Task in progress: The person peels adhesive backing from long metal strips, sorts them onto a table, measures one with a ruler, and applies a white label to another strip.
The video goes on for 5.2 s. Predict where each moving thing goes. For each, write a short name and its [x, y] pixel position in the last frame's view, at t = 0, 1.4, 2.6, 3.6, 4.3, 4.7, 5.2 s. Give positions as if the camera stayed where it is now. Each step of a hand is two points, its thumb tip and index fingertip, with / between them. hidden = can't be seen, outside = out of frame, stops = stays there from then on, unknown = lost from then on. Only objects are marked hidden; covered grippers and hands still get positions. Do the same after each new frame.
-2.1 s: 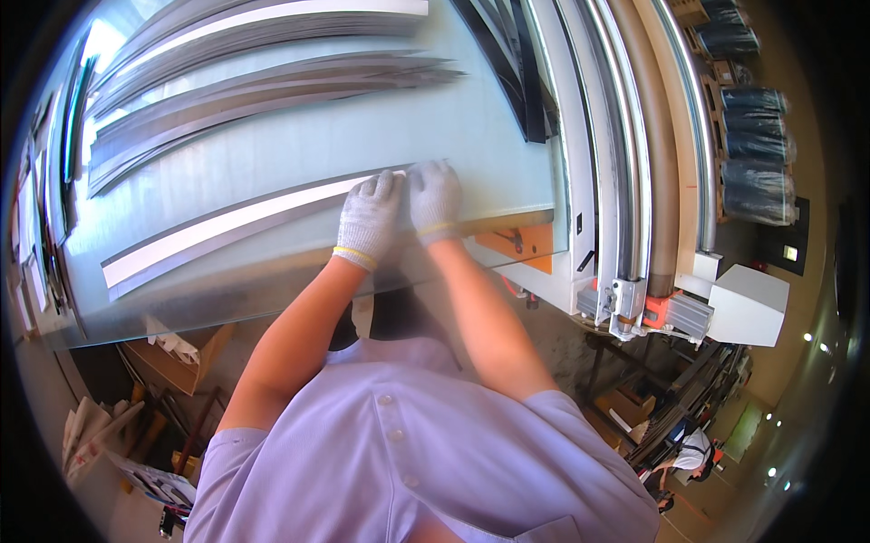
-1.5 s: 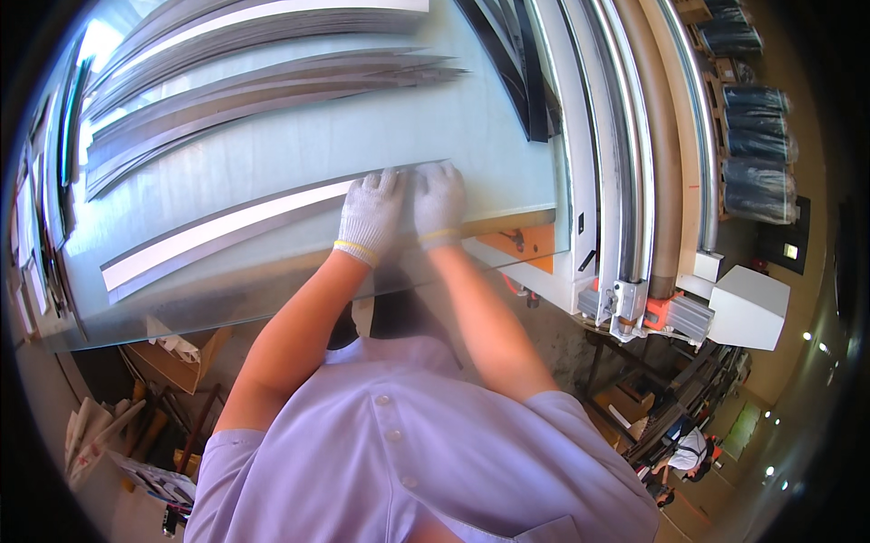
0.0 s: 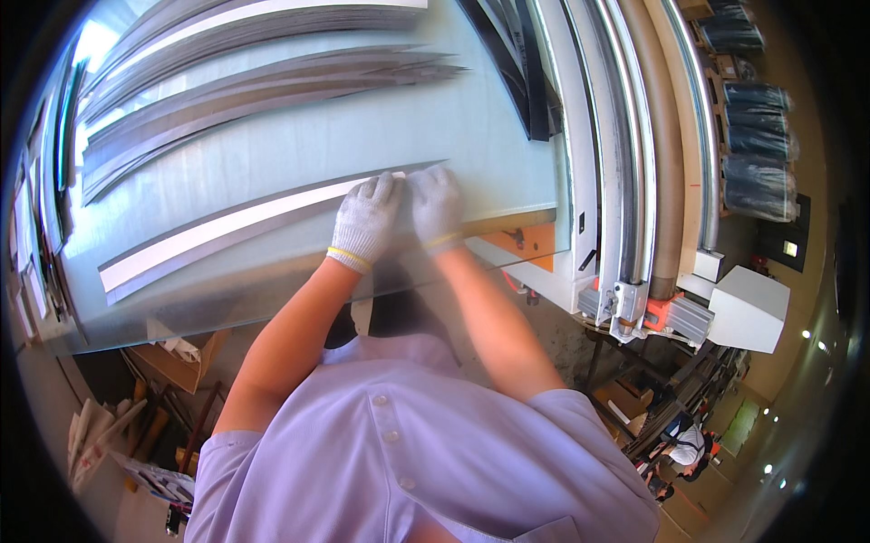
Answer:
left hand: [393, 205]/[398, 177] [389, 207]/[393, 181] [374, 211]/[382, 181] stops
right hand: [413, 183]/[412, 181] [406, 177]/[410, 173] [406, 177]/[412, 172] [404, 175]/[411, 170] [405, 184]/[412, 177] [395, 204]/[403, 191] [397, 178]/[406, 177]

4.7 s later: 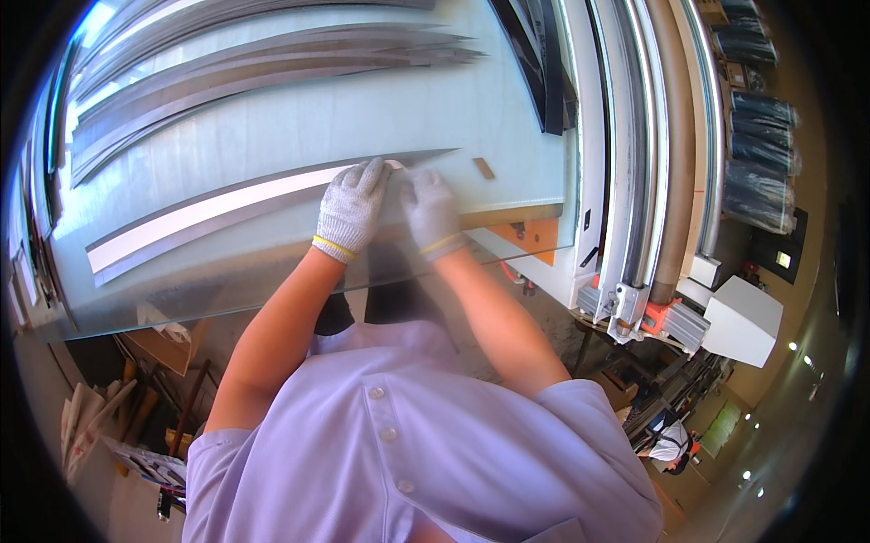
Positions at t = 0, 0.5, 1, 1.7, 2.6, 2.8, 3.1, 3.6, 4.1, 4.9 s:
left hand: [377, 194]/[384, 166] [376, 194]/[390, 162] [381, 184]/[401, 157] [377, 186]/[386, 165] [361, 191]/[378, 166] [358, 192]/[375, 169] [362, 191]/[374, 170] [360, 193]/[377, 170] [371, 184]/[395, 159] [370, 181]/[384, 164]
right hand: [399, 190]/[409, 177] [403, 163]/[412, 163] [413, 161]/[416, 161] [401, 184]/[405, 174] [401, 160]/[415, 156] [405, 158]/[419, 153] [404, 156]/[422, 152] [402, 159]/[422, 153] [411, 160]/[419, 158] [400, 166]/[410, 169]

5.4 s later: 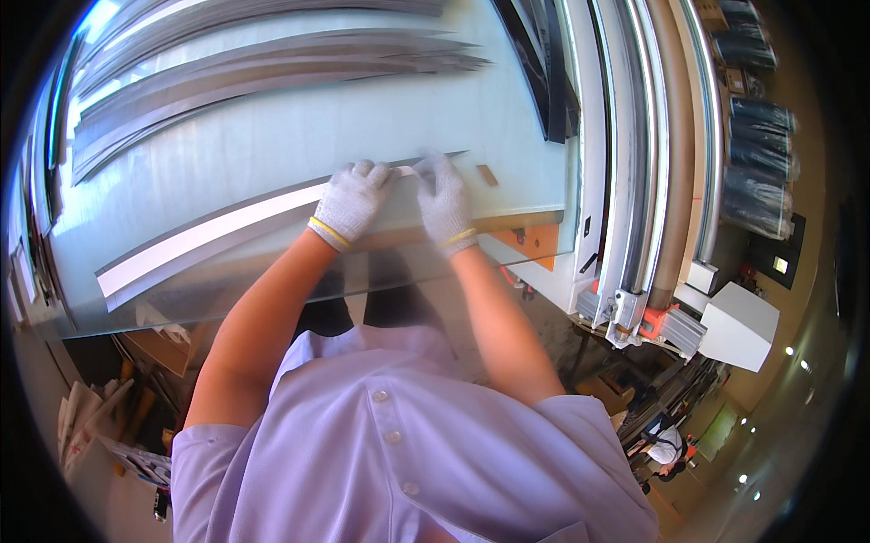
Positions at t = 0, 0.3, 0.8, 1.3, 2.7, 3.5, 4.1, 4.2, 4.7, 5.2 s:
left hand: [379, 194]/[395, 171] [383, 200]/[396, 171] [381, 204]/[395, 174] [378, 202]/[394, 173] [367, 200]/[386, 173] [382, 188]/[400, 165] [378, 192]/[398, 167] [376, 191]/[397, 167] [299, 162]/[286, 122] [298, 171]/[277, 131]
right hand: [415, 179]/[416, 158] [422, 174]/[416, 168] [410, 155]/[416, 154] [414, 169]/[425, 156] [416, 166]/[427, 153] [410, 176]/[417, 166] [413, 169]/[424, 171] [412, 167]/[426, 169] [345, 129]/[373, 94] [398, 121]/[429, 83]

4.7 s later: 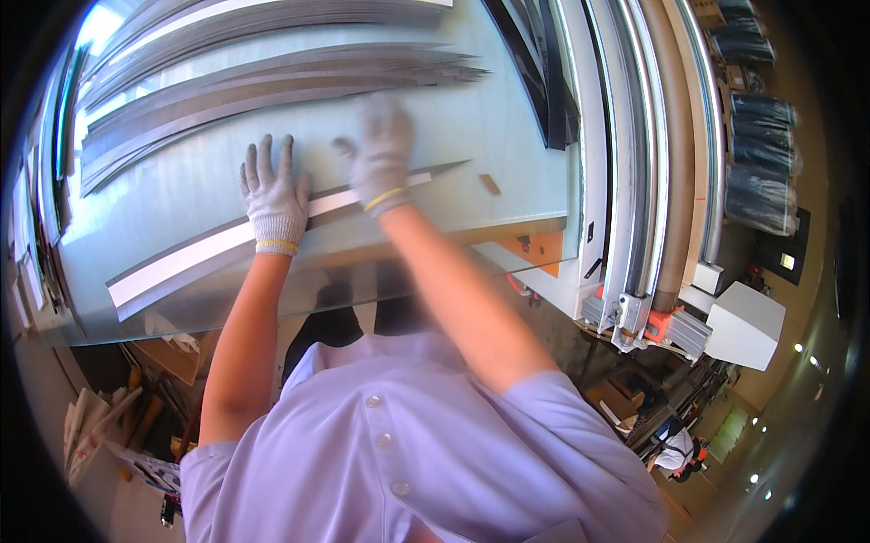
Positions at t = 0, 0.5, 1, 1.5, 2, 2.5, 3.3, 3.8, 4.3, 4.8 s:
small flat brown blade: [489, 185] [489, 185] [489, 185] [489, 185] [485, 188] [481, 190] [519, 232] [539, 254] [524, 236] [506, 215]
left hand: [303, 178]/[289, 140] [302, 187]/[280, 149] [286, 201]/[264, 165] [153, 270]/[129, 258] [142, 266]/[122, 258] [160, 276]/[135, 274] [171, 269]/[145, 262] [203, 258]/[174, 244] [410, 228]/[419, 198] [408, 225]/[421, 195]
right hand: [346, 145]/[372, 110] [397, 136]/[426, 96] [305, 177]/[322, 134] [413, 149]/[431, 113] [455, 121]/[458, 109] [490, 195]/[500, 191] [518, 235]/[542, 246] [532, 247]/[546, 240] [447, 195]/[448, 189] [440, 201]/[441, 196]

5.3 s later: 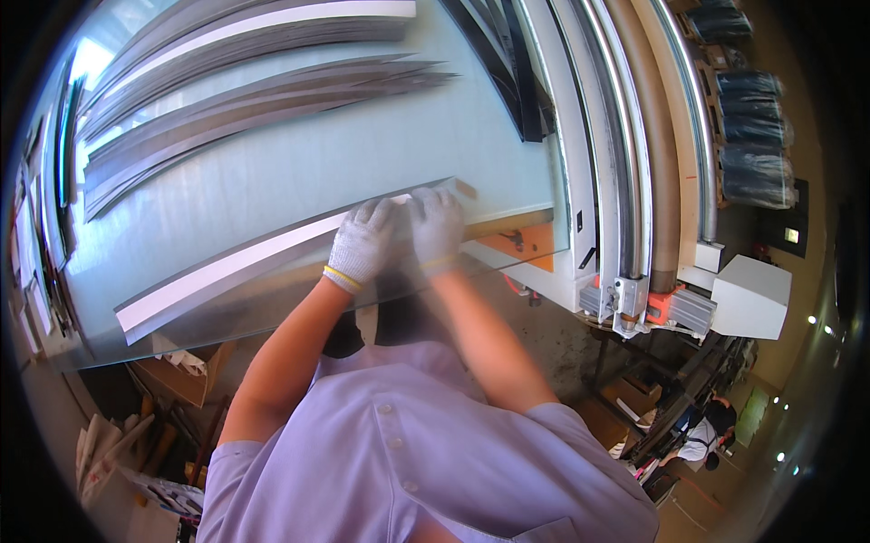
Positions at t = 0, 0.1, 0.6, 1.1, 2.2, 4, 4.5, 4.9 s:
white adhesive backing strip: [257, 252] [258, 252] [256, 255] [255, 256] [244, 250] [157, 304] [158, 309] [161, 291]
long tapered grey metal strip: [273, 250] [274, 251] [273, 253] [272, 255] [264, 249] [207, 273] [185, 285] [186, 276]
left hand: [387, 234]/[395, 205] [384, 236]/[393, 204] [375, 240]/[385, 209] [376, 238]/[380, 214] [353, 247]/[354, 225] [195, 293]/[192, 276] [186, 302]/[183, 291] [186, 301]/[182, 290]
right hand: [413, 200]/[418, 192] [409, 199]/[414, 195] [399, 219]/[406, 210] [396, 219]/[401, 208] [377, 262]/[379, 256] [269, 452]/[259, 447] [205, 321]/[209, 300] [200, 265]/[203, 256]

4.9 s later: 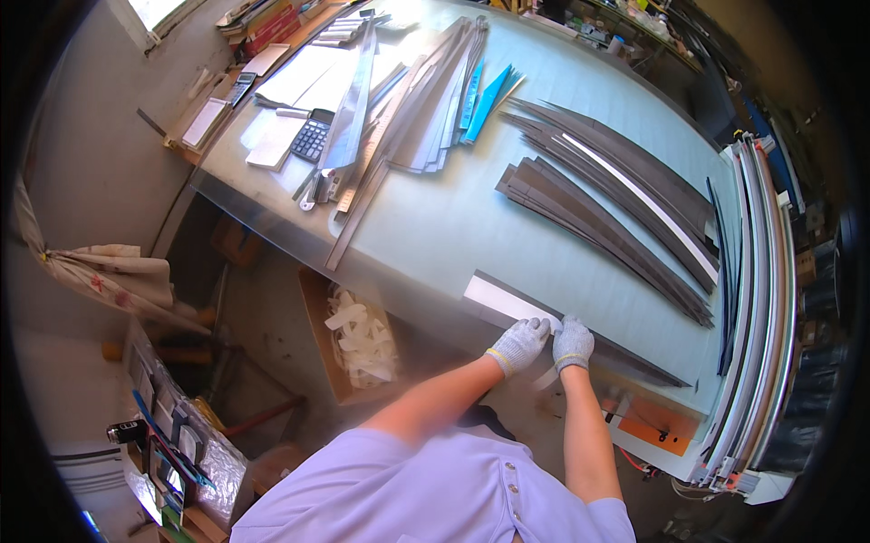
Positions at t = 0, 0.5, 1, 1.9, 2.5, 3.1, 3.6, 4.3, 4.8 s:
white adhesive backing strip: [552, 323] [525, 334] [496, 369] [472, 350] [475, 332] [348, 318] [314, 321] [235, 314] [363, 328]
left hand: [537, 343]/[543, 333] [513, 336]/[517, 325] [475, 322]/[476, 303] [472, 314]/[476, 292] [468, 301]/[467, 285] [268, 312]/[267, 296] [268, 300]/[267, 291] [167, 279]/[164, 265] [321, 335]/[323, 319]
right hand: [557, 328]/[565, 325] [534, 351]/[534, 350] [509, 395]/[510, 394] [487, 292]/[487, 286] [489, 299]/[487, 294] [543, 277]/[525, 278] [553, 350]/[540, 350] [560, 362]/[549, 363] [565, 386]/[553, 386]

